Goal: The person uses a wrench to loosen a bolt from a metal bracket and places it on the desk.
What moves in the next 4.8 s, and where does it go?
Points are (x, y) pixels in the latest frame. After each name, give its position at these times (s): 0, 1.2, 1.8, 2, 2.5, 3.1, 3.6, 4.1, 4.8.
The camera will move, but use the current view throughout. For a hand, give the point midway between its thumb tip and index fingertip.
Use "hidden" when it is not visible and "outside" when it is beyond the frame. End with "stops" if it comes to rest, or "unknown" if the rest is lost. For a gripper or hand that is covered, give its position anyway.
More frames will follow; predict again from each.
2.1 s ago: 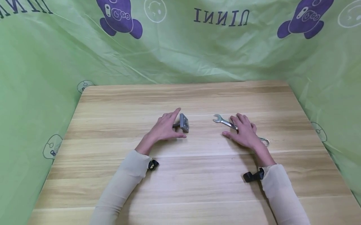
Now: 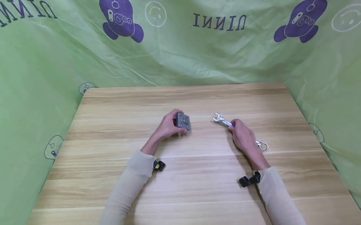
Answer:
square gray metal bracket: (183, 121) (183, 121) (191, 159) (193, 165) (191, 131) (184, 123) (189, 125) (194, 141) (197, 167)
silver combination wrench: (240, 131) (211, 136) (213, 136) (212, 139) (229, 130) (213, 140) (214, 137) (224, 132) (214, 136)
steel hex bolt: (185, 121) (186, 119) (192, 158) (193, 165) (192, 130) (188, 121) (192, 123) (196, 139) (198, 166)
left hand: (185, 123) (187, 122) (192, 162) (192, 168) (193, 135) (189, 123) (193, 125) (197, 144) (197, 169)
right hand: (231, 126) (201, 131) (206, 146) (207, 149) (218, 130) (205, 137) (207, 135) (214, 137) (212, 146)

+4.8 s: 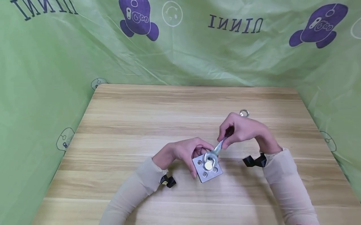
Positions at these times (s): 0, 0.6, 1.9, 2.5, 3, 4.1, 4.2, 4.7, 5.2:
square gray metal bracket: (207, 167) (203, 131) (203, 130) (209, 166) (204, 162) (192, 136) stops
silver combination wrench: (227, 137) (240, 133) (235, 138) (229, 140) (229, 137) (243, 136) (245, 135) (248, 135) (250, 136)
steel hex bolt: (208, 166) (204, 129) (205, 128) (210, 166) (205, 161) (193, 134) stops
left hand: (207, 169) (205, 135) (206, 132) (209, 168) (204, 164) (193, 139) stops
right hand: (223, 147) (230, 135) (221, 136) (221, 154) (222, 148) (230, 133) (231, 132) (235, 128) (239, 127)

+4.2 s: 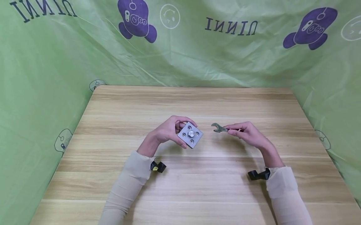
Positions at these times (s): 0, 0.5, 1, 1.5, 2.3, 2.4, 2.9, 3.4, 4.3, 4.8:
square gray metal bracket: (190, 135) (189, 133) (190, 133) (189, 133) (191, 128) (191, 126) stops
steel hex bolt: (191, 134) (190, 132) (191, 132) (190, 132) (193, 126) (193, 125) stops
left hand: (191, 138) (190, 136) (191, 136) (190, 135) (193, 130) (193, 128) stops
right hand: (228, 131) (232, 127) (236, 126) (235, 128) (228, 114) (221, 112) (194, 120) (194, 122) (195, 127) (193, 122)

